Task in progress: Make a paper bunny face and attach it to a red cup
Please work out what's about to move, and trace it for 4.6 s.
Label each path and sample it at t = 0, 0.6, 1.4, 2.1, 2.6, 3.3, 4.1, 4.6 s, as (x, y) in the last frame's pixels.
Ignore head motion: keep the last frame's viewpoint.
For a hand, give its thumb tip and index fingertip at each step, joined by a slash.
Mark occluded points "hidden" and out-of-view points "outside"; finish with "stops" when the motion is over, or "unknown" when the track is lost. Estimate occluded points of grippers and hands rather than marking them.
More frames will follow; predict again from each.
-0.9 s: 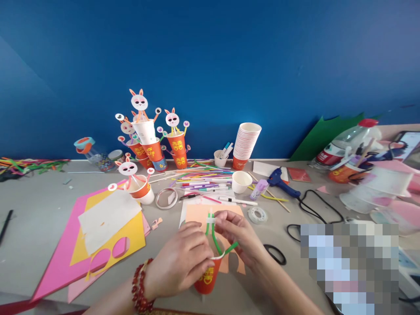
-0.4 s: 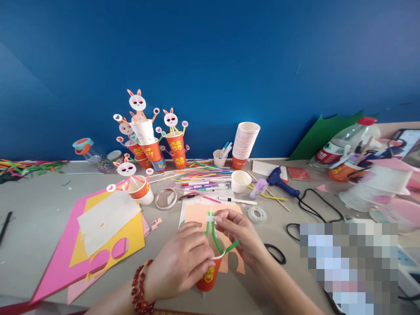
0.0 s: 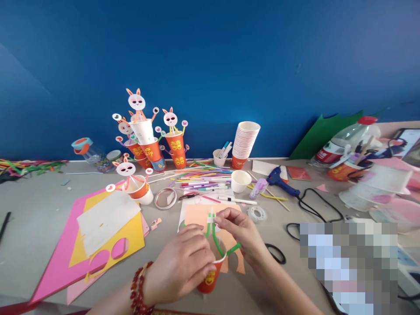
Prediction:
left hand: (213, 263)/(213, 268) (217, 268)/(217, 273) (224, 270)/(220, 278) (210, 227)/(211, 221) (216, 227)/(212, 226) (214, 234)/(212, 233) (211, 235)/(208, 231) (198, 219)/(208, 228)
right hand: (216, 218)/(219, 220) (215, 220)/(221, 222) (216, 225)/(219, 224) (217, 223)/(224, 225) (217, 228)/(222, 228) (217, 240)/(221, 236) (214, 233)/(219, 232) (212, 231)/(218, 231)

